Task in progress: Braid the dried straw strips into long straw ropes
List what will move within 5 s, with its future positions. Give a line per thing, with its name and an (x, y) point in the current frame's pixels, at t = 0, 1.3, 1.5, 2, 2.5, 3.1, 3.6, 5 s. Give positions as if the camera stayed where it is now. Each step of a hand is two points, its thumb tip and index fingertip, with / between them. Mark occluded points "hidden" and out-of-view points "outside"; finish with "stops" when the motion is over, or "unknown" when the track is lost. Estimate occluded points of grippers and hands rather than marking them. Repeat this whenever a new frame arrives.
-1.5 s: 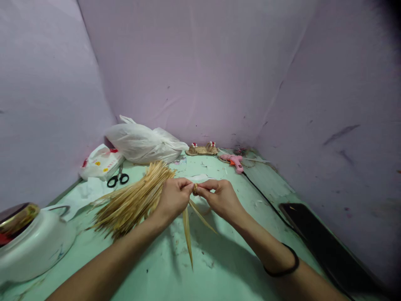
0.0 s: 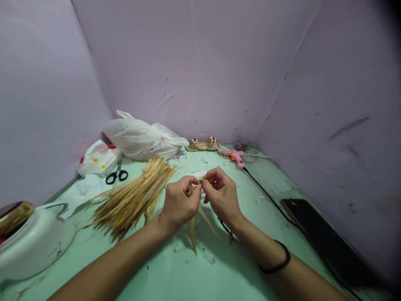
partly braided straw rope: (199, 184) (202, 157) (202, 157) (203, 158) (204, 158) (202, 159) (201, 161) (203, 163)
left hand: (201, 186)/(199, 187) (199, 155)/(199, 157) (199, 155)/(198, 157) (200, 156)/(199, 159) (201, 157)/(198, 158) (200, 158)/(200, 158) (199, 160)/(198, 162) (201, 163)/(204, 158)
right hand: (202, 181)/(206, 180) (206, 157)/(204, 156) (206, 157)/(203, 156) (208, 156)/(202, 155) (209, 157)/(201, 156) (206, 158)/(203, 158) (204, 157)/(203, 160) (204, 161)/(207, 167)

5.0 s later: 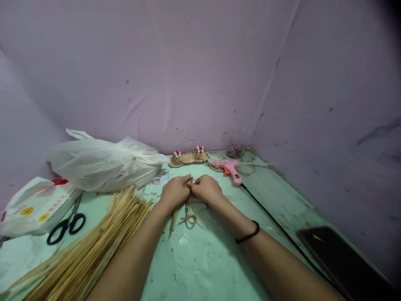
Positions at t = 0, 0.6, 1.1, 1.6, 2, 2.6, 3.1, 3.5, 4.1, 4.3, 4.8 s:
partly braided straw rope: (190, 185) (190, 185) (192, 186) (191, 189) (193, 194) (198, 200) (199, 196) (203, 197) (207, 198) (203, 196) (190, 184)
right hand: (190, 183)/(195, 190) (193, 185)/(196, 189) (196, 191)/(195, 194) (195, 198)/(193, 201) (196, 192)/(201, 193) (222, 221)/(222, 214) (231, 221)/(223, 218) (241, 227)/(231, 217) (245, 236)/(241, 229) (249, 204)/(241, 191) (193, 188)/(195, 186)

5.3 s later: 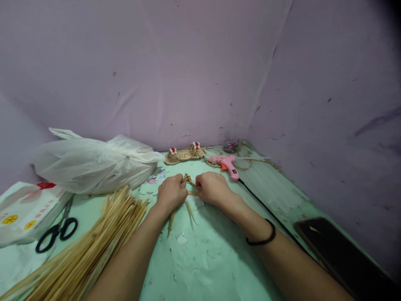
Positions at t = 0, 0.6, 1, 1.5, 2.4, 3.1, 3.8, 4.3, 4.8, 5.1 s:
partly braided straw rope: (189, 181) (187, 181) (187, 181) (185, 181) (187, 181) (185, 181) (196, 195) (199, 195) (187, 182) (186, 182)
left hand: (182, 184)/(182, 187) (185, 185)/(184, 187) (183, 188)/(186, 189) (185, 187)/(186, 185) (186, 187)/(185, 186) (183, 186)/(180, 187) (189, 191)/(186, 190) (186, 193)/(186, 195) (184, 184)/(183, 186) (186, 188)/(184, 188)
right hand: (203, 191)/(200, 189) (194, 181)/(189, 181) (190, 187)/(188, 188) (185, 187)/(183, 187) (192, 184)/(193, 188) (184, 183)/(184, 186) (187, 186)/(188, 185) (189, 186)/(190, 185) (186, 184)/(190, 187) (190, 186)/(192, 189)

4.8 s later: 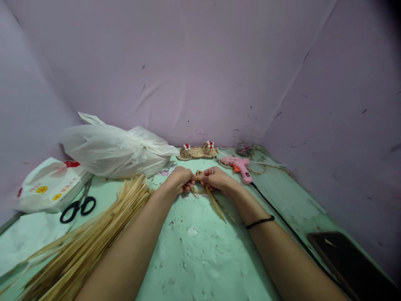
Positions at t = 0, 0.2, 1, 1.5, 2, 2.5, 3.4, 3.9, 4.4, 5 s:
partly braided straw rope: (199, 177) (199, 178) hidden hidden (205, 190) (199, 180) (199, 177) (206, 187) (201, 184) (199, 179)
single dried straw strip: hidden hidden hidden (117, 211) (267, 186) (240, 213) hidden hidden (174, 225) (171, 225)
right hand: (198, 179)/(202, 183) (201, 181)/(203, 185) (174, 172)/(175, 175) (143, 177)/(145, 180) (198, 137)/(198, 139) (205, 174)/(202, 175) (207, 181)/(206, 182) (201, 178)/(202, 176) (196, 182)/(196, 183) (200, 184)/(199, 185)

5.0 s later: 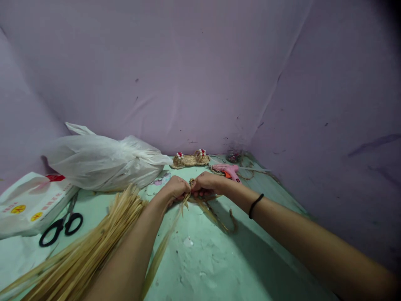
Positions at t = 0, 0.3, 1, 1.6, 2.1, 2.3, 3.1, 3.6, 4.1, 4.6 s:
partly braided straw rope: (193, 188) (194, 186) (193, 184) (194, 186) (193, 186) (200, 195) (195, 182) (194, 185) stops
single dried straw strip: (166, 238) (165, 237) (166, 237) (167, 238) (166, 239) (167, 239) (169, 239) (170, 239) (180, 248) (176, 253)
left hand: (189, 193)/(189, 193) (189, 189)/(188, 190) (189, 188)/(188, 190) (190, 194)/(190, 195) (190, 193)/(187, 191) (196, 192)/(191, 187) (205, 203)/(204, 199) (196, 188)/(197, 191) (193, 192)/(195, 192) (194, 193)/(197, 194)
right hand: (195, 193)/(194, 194) (198, 182)/(197, 183) (192, 190)/(190, 189) (196, 192)/(197, 190) (193, 191)/(194, 189) (194, 190)/(196, 187) (194, 190)/(197, 189) (194, 190)/(196, 189) (197, 192)/(197, 192) (198, 193)/(196, 190)

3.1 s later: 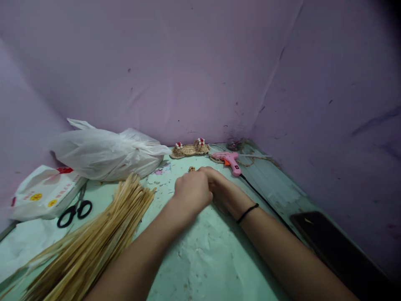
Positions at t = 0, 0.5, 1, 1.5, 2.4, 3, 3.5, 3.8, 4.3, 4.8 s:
single dried straw strip: (169, 221) (170, 221) (179, 229) (175, 233) (164, 231) (165, 223) (165, 229) (166, 225) (167, 223) (181, 222)
left hand: (201, 188)/(200, 185) (193, 176)/(195, 178) (191, 180)/(192, 179) (192, 180)/(194, 181) (192, 181)/(194, 181) (186, 172)/(187, 171) (191, 180)/(191, 172) (191, 178)/(189, 170) (198, 172)/(189, 170) (182, 171)/(182, 167)

